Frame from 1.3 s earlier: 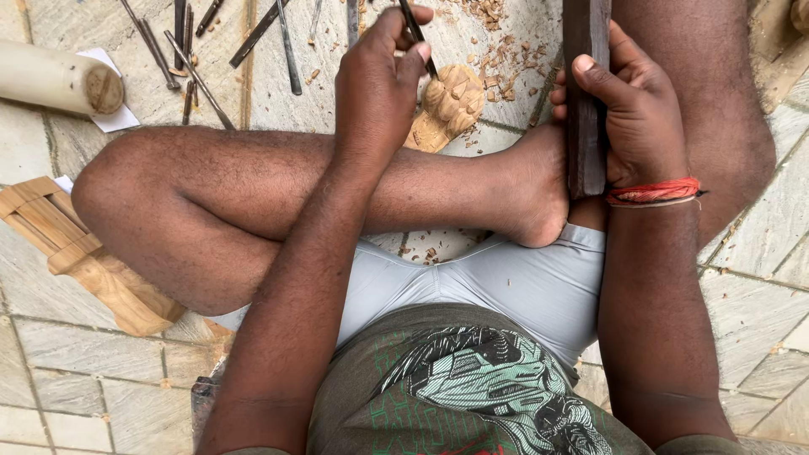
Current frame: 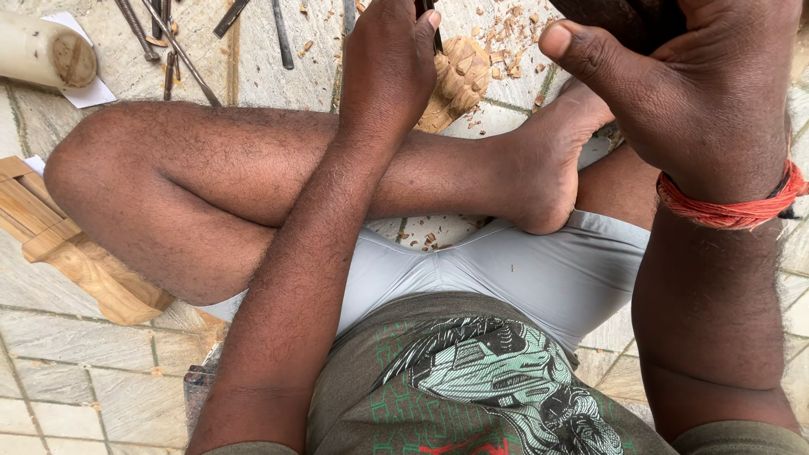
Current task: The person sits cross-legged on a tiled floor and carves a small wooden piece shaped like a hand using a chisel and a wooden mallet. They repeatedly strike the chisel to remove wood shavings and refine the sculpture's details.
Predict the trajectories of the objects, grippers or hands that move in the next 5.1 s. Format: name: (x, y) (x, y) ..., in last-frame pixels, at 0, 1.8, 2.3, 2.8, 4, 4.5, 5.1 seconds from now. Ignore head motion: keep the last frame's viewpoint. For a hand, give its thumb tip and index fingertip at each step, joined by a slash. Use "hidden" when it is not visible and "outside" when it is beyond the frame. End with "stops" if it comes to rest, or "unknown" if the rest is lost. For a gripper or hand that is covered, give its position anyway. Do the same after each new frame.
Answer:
dark wooden mallet: (619, 19) hidden hidden hidden (416, 17) (426, 39) (642, 102)
thin dark chisel: (430, 23) (456, 28) (457, 26) (454, 24) (459, 42) (466, 33) (478, 18)
left hand: (436, 17)/(420, 4) (424, 28)/(415, 21) (423, 29)/(410, 30) (422, 32)/(412, 27) (427, 42)/(409, 69) (439, 32)/(394, 23) outside

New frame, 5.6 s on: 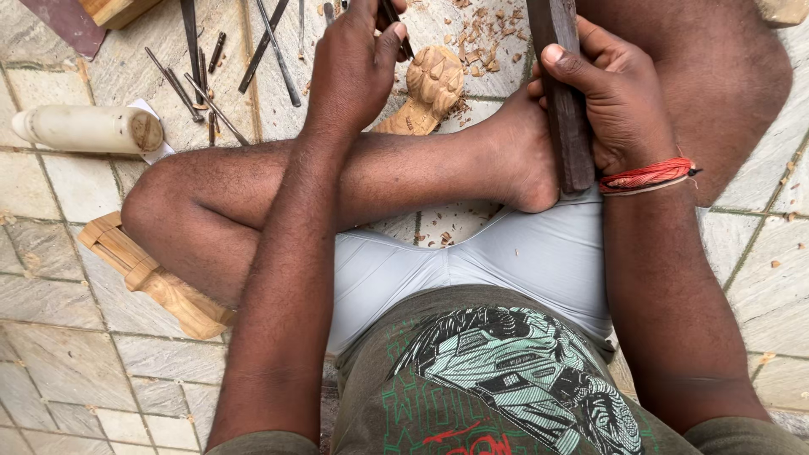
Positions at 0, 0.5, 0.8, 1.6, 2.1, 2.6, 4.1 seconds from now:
dark wooden mallet: (560, 78) (553, 61) (549, 60) (550, 56) (543, 56) (550, 16) (568, 16)
thin dark chisel: (393, 23) (266, 57) (268, 41) stops
dark gouge with flared tip: (279, 53) (279, 53) (279, 53) (275, 48) (360, 3) (388, 5) outside
left hand: (400, 31)/(393, 11) (277, 91)/(265, 92) (260, 72)/(257, 78) (317, 69)/(297, 63) (414, 24)/(405, 10) (429, 36)/(417, 26) (406, 31)/(395, 26)
right hand: (549, 55)/(546, 16) (540, 57)/(534, 26) (543, 60)/(536, 33) (541, 69)/(537, 28) (557, 85)/(554, 42) (534, 67)/outside (550, 78)/outside

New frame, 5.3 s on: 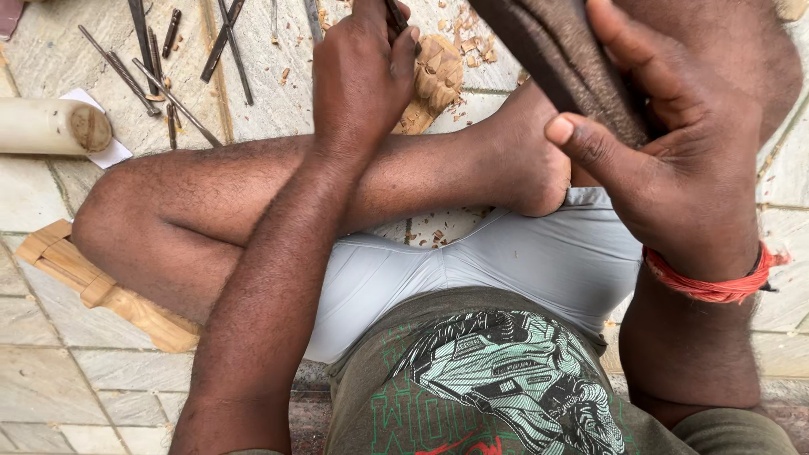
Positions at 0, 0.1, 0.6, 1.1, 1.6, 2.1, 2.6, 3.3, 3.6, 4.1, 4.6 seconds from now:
dark wooden mallet: (562, 57) (571, 58) (579, 51) (562, 44) (552, 34) outside outside outside outside outside outside
hand-shaped wood carving: (430, 86) (430, 86) (430, 86) (430, 86) (430, 86) (430, 86) (430, 86) (429, 130) (403, 127) stops
dark gouge with flared tip: (397, 18) (396, 15) (395, 18) (414, 45) (403, 46) (249, 52) (232, 70) stops
flat silver chisel: (312, 20) (312, 20) (312, 20) (312, 20) (312, 20) (312, 20) (312, 20) (312, 20) (312, 20) (312, 20) (453, 116)
left hand: (411, 30)/(393, 17) (411, 26)/(389, 14) (413, 18)/(392, 10) (444, 52)/(425, 50) (433, 42)/(418, 41) (266, 82)/(246, 79) (350, 75)/(310, 95) (413, 43)/(359, 43) (317, 73)/(287, 102) (311, 72)/(300, 79) (448, 139)/(437, 137)
right hand: (549, 127)/(597, 6) (554, 125)/(604, 2) (574, 92)/(600, 12) (565, 54)/(560, 17) (565, 36)/(548, 24) (579, 33)/(558, 13) (568, 35)/(548, 16) (572, 36)/(558, 13) (558, 28)/outside outside (466, 88)/(441, 82)

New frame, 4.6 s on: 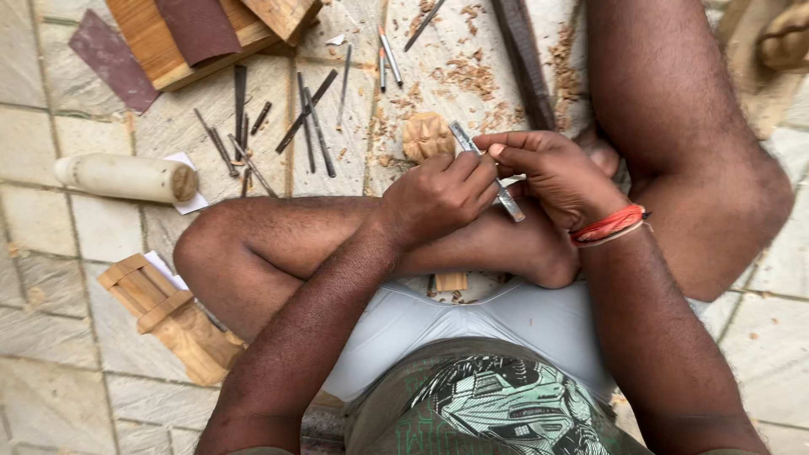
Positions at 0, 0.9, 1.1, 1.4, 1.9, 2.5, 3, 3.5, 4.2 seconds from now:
flat silver chisel: (487, 171) (469, 137) (466, 130) (462, 120) (457, 122) (462, 129) (463, 137) (462, 135) (458, 129)
left hand: (480, 191)/(472, 189) (459, 159)/(397, 103) (456, 154)/(391, 101) (464, 144)/(392, 119) (452, 132)/(393, 128) (462, 143)/(398, 133) (460, 139)/(393, 132) (457, 131)/(381, 120) (451, 130)/(389, 125)
right hand: (497, 154)/(478, 150) (478, 149)/(466, 123) (477, 149)/(464, 125) (473, 143)/(461, 118) (462, 134)/(453, 112) (474, 149)/(462, 124) (468, 144)/(458, 120) (465, 140)/(458, 117) (464, 134)/(453, 113)

